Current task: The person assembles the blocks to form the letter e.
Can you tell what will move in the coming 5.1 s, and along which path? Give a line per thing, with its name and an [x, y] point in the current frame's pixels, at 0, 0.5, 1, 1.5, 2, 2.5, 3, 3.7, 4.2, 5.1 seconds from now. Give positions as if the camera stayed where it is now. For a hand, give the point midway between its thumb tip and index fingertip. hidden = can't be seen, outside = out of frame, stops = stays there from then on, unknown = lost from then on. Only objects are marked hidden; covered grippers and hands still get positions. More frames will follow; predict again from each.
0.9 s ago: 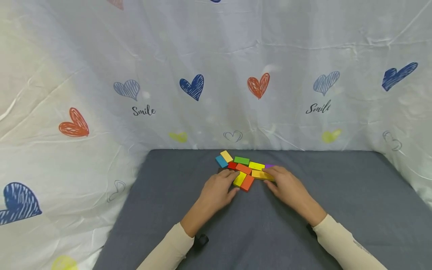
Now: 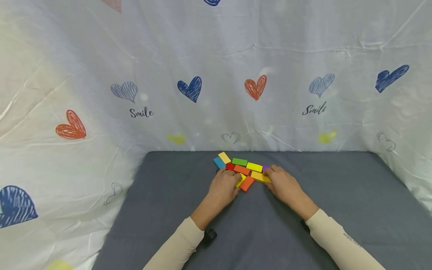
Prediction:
short yellow block: [241, 180] [239, 181] [237, 204] [238, 225] stops
long golden yellow block: [262, 178] [271, 186] [278, 203] [276, 222] [273, 226] [266, 225] stops
left hand: [239, 185] [236, 184] [236, 206] [236, 227] [238, 228] stops
right hand: [264, 180] [273, 188] [279, 205] [277, 225] [274, 229] [267, 228] [266, 228] stops

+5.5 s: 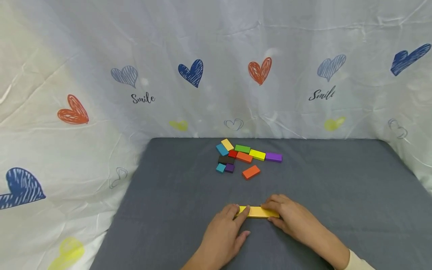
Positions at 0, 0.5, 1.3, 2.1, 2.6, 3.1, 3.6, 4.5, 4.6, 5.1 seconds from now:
purple rectangular block: [274, 157] [274, 157] [274, 157] [273, 157] [273, 157] [278, 161] [278, 174] [275, 189] [275, 189] [274, 195]
left hand: [249, 220] [261, 229] stops
right hand: [264, 214] [263, 215] [265, 204] [274, 157] [273, 158] [279, 164] [278, 177] [277, 191] [277, 193] [275, 198]

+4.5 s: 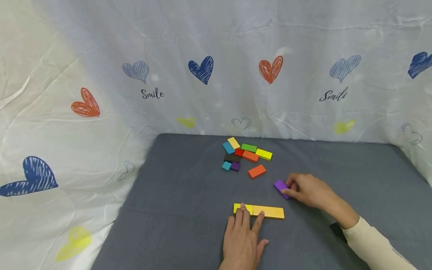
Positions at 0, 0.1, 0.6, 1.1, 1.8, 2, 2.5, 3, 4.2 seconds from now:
purple rectangular block: [281, 189] [281, 190] [280, 196] [279, 197] [278, 196] [278, 197] [278, 201] stops
right hand: [283, 192] [283, 193] [280, 199] [280, 200] [280, 200] [279, 199] [281, 183] [263, 172] [262, 168]

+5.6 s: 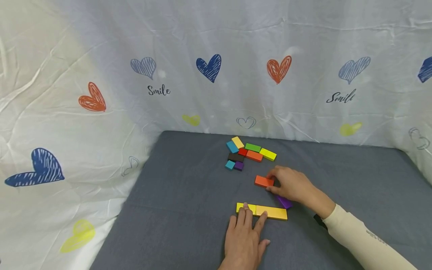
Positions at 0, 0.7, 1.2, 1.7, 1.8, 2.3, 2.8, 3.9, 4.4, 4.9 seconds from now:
right hand: [266, 185] [267, 189] [267, 189] [267, 190] [267, 190] [271, 180] [276, 165] [269, 157] [276, 160] [271, 163]

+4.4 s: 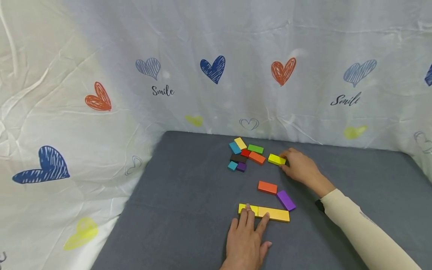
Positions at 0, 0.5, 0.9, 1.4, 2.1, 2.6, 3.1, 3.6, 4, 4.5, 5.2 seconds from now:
short yellow block: [277, 160] [271, 162] [263, 167] [254, 175] [248, 183] [248, 184] stops
right hand: [279, 162] [273, 165] [265, 170] [256, 177] [250, 184] [250, 186] [250, 188] [250, 188] [250, 187] [250, 188] [255, 171]

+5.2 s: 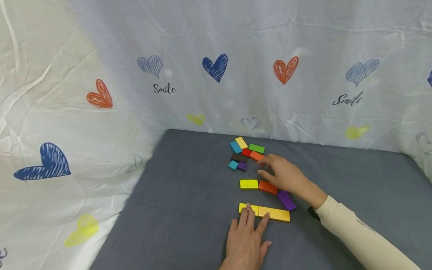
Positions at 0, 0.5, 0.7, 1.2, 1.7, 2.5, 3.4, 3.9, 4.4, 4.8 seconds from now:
orange block: [257, 157] [257, 157] [258, 157] [257, 156] [262, 159] [247, 172] [230, 190] stops
right hand: [257, 170] [262, 161] [261, 161] [258, 160] [263, 160] [250, 172] [231, 188] stops

